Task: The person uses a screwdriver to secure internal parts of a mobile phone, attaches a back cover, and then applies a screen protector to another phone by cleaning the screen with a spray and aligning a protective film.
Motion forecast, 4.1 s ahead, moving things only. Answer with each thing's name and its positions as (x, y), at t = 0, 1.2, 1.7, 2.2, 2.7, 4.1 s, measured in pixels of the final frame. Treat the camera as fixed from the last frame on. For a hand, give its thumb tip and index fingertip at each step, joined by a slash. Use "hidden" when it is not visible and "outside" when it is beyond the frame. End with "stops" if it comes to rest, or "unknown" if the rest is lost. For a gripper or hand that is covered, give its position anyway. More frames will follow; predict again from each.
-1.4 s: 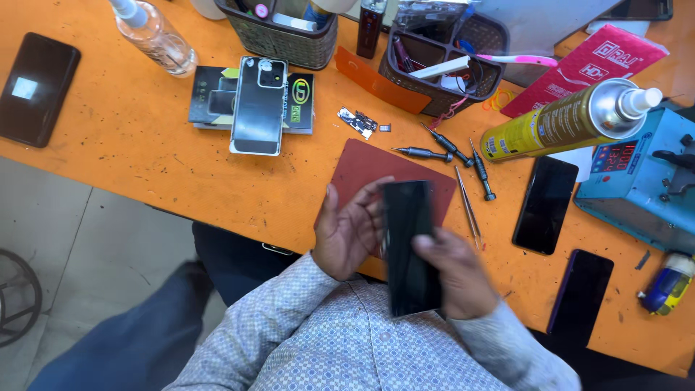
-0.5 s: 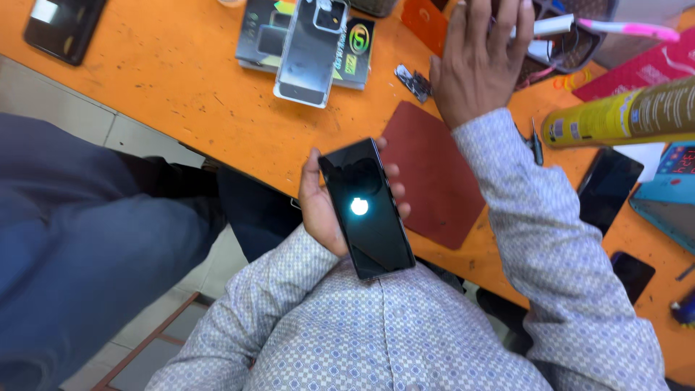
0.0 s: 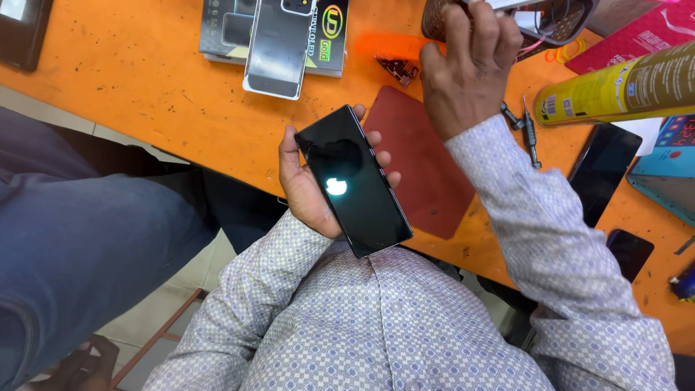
black smartphone with metal edge: (353, 181) (360, 154) stops
orange plastic sheet: (400, 52) (491, 158) (483, 153) (468, 160) (468, 159) (462, 155)
left hand: (284, 130)/(358, 107) (296, 113)/(360, 88) (306, 116)/(362, 93) stops
right hand: (444, 67)/(448, 56) (441, 199)/(445, 198) (424, 195)/(425, 189) (419, 191)/(419, 187) stops

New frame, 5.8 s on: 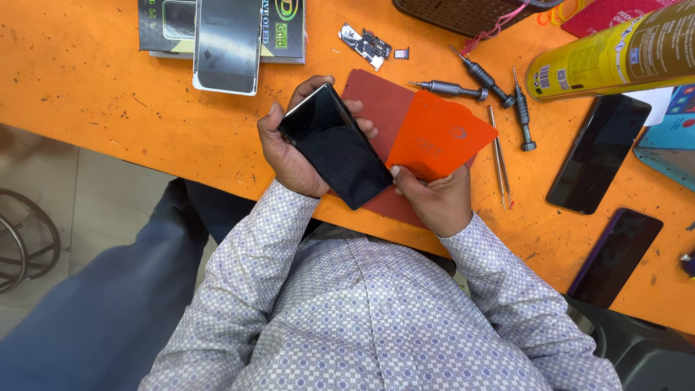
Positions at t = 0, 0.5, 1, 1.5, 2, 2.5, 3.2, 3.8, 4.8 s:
black smartphone with metal edge: (335, 146) (336, 146) (336, 145) (337, 145) (335, 144) (337, 146) (336, 145) (337, 145) (322, 153)
orange plastic sheet: (440, 136) (438, 134) (420, 143) (409, 126) (407, 139) (406, 137) (403, 129) (413, 135) (404, 122)
left hand: (272, 106)/(326, 78) (272, 104)/(327, 76) (271, 104)/(326, 77) (273, 104)/(330, 77) (270, 103)/(328, 76) (272, 102)/(329, 77) (272, 103)/(331, 78) (274, 102)/(332, 83) (237, 102)/(328, 96)
right hand: (394, 168)/(395, 165) (394, 168)/(397, 163) (390, 166)/(391, 165) (389, 166)/(390, 163) (392, 168)/(392, 165) (391, 169)/(391, 166) (390, 168)/(391, 166) (392, 168)/(392, 165) (423, 159)/(423, 131)

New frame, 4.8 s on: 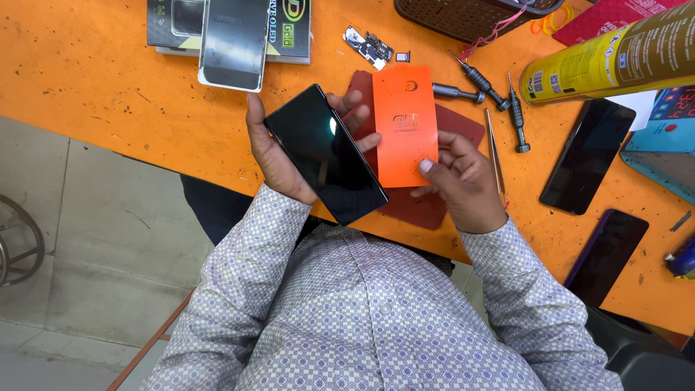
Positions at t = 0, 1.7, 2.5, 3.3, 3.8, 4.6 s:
black smartphone with metal edge: (326, 154) (305, 154) (313, 154) (324, 173) (346, 204) (347, 211)
orange plastic sheet: (405, 126) (404, 106) (418, 106) (417, 134) (435, 172) (460, 180)
yellow spray can: (615, 60) (643, 162) (484, 226) (626, 47) (576, 66) (576, 66)
left hand: (243, 103)/(333, 99) (199, 124)/(287, 79) (207, 122)/(307, 89) (227, 140)/(320, 108) (269, 168)/(364, 159) (272, 183)/(357, 163)
right hand: (424, 162)/(423, 136) (611, 157)/outside (448, 248)/(484, 192) (679, 48)/(672, 31) (421, 228)/(415, 218) (410, 240)/(410, 242)

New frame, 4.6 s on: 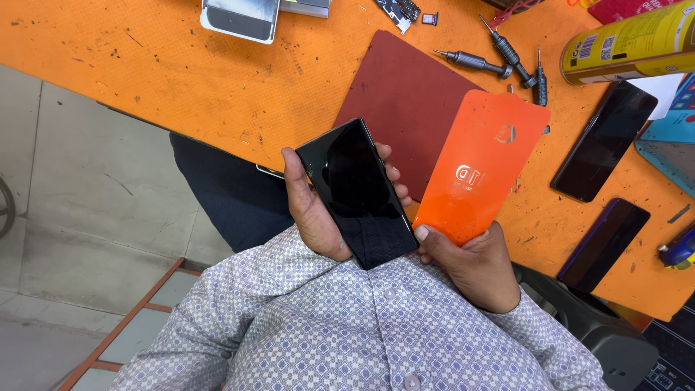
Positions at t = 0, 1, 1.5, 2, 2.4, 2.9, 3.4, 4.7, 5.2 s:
orange plastic sheet: (480, 168) (455, 170) (463, 174) (465, 169) (461, 170) (454, 190) (485, 182) (466, 173) (482, 180)
left hand: (277, 157)/(373, 142) (286, 153)/(376, 141) (286, 154)/(377, 144) (287, 155)/(374, 147) (287, 158)/(376, 148) (284, 156)/(372, 144) (276, 159)/(360, 141) (278, 164)/(361, 150) (276, 170)/(356, 148)
right hand: (420, 228)/(419, 231) (426, 228)/(420, 213) (423, 234)/(420, 222) (421, 232)/(418, 218) (420, 233)/(418, 219) (426, 233)/(423, 227) (420, 239)/(420, 236) (417, 237)/(416, 227) (416, 238)/(418, 233)

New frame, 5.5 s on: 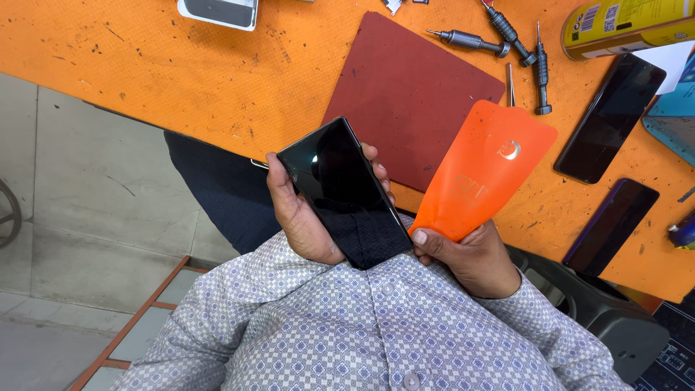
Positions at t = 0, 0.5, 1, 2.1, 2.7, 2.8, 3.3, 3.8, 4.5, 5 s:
black smartphone with metal edge: (344, 193) (344, 188) (347, 187) (350, 193) (342, 195) (343, 195) (338, 200) (336, 206) (335, 207) (331, 203)
orange plastic sheet: (484, 172) (498, 177) (503, 182) (479, 171) (479, 165) (477, 164) (471, 167) (465, 177) (460, 179) (474, 185)
left hand: (263, 163)/(344, 137) (260, 156)/(348, 137) (264, 147)/(355, 141) (270, 160)/(353, 138) (258, 168)/(338, 144) (259, 167)/(340, 139) (252, 175)/(332, 146) (252, 183)/(329, 150) (252, 185)/(326, 149) (243, 182)/(324, 153)
right hand: (417, 232)/(418, 233) (422, 235)/(420, 233) (419, 238)/(420, 239) (415, 235)/(416, 228) (417, 228)/(415, 225) (417, 229)/(417, 226) (411, 235)/(413, 232) stops

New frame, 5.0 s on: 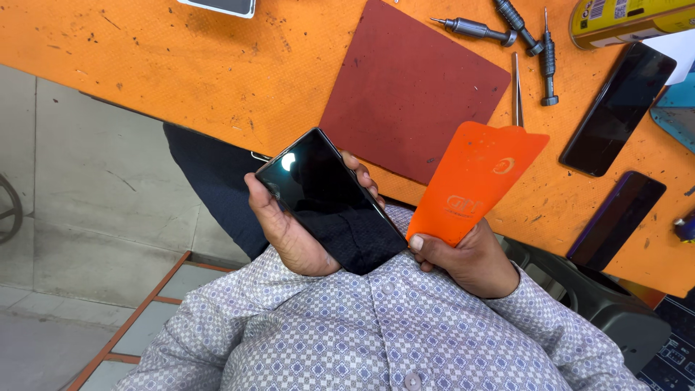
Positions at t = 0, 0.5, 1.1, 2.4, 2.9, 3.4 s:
orange plastic sheet: (477, 182) (463, 177) (461, 172) (455, 170) (460, 176) (463, 180)
left hand: (243, 181)/(324, 150) (247, 181)/(328, 149) (251, 180)/(333, 149) (255, 179)/(338, 152) (252, 183)/(327, 149) (249, 185)/(323, 152)

